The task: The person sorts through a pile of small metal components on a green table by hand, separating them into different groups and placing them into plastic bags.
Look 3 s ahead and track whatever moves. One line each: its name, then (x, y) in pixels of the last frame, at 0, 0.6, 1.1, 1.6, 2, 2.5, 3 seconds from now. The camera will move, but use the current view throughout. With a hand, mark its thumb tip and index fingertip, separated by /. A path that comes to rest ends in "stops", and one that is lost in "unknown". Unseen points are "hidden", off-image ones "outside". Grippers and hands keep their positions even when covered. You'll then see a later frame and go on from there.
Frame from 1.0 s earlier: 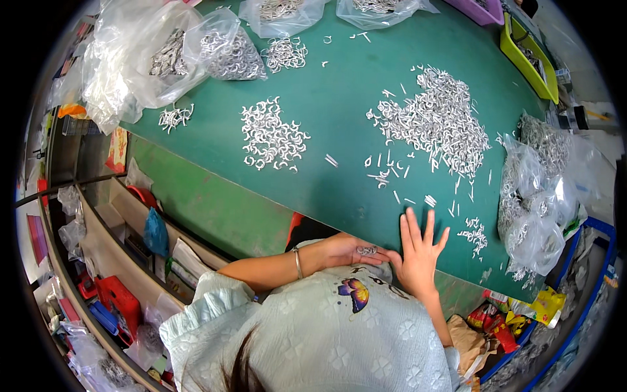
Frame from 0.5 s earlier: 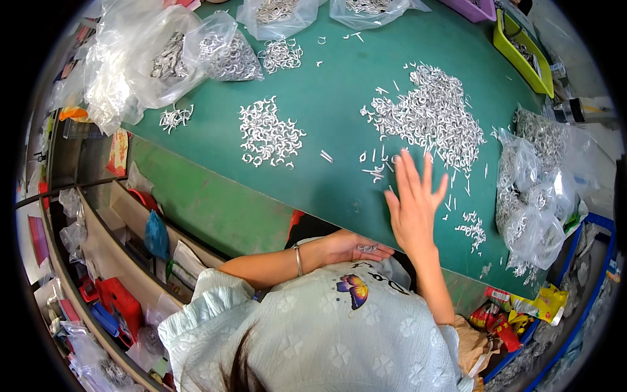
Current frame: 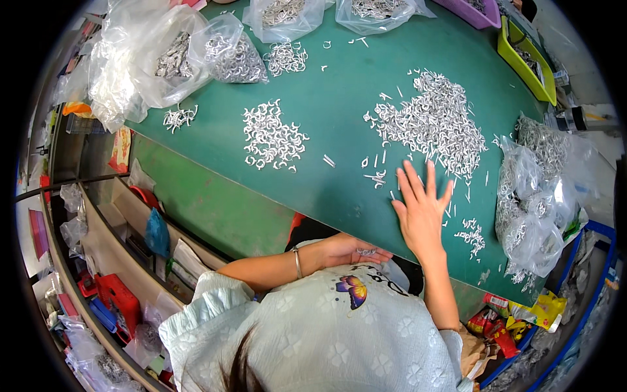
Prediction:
left hand: (379, 247)/(388, 243) (379, 250)/(388, 249) (380, 248)/(388, 250) (382, 248)/(389, 253) (377, 247)/(386, 249) (271, 126)/(280, 124) (356, 192)/(371, 166)
right hand: (394, 204)/(400, 172) (424, 251)/(448, 227) (418, 253)/(444, 229) (410, 255)/(430, 234) (401, 263)/(406, 245) (426, 232)/(443, 212) (405, 227)/(433, 202)

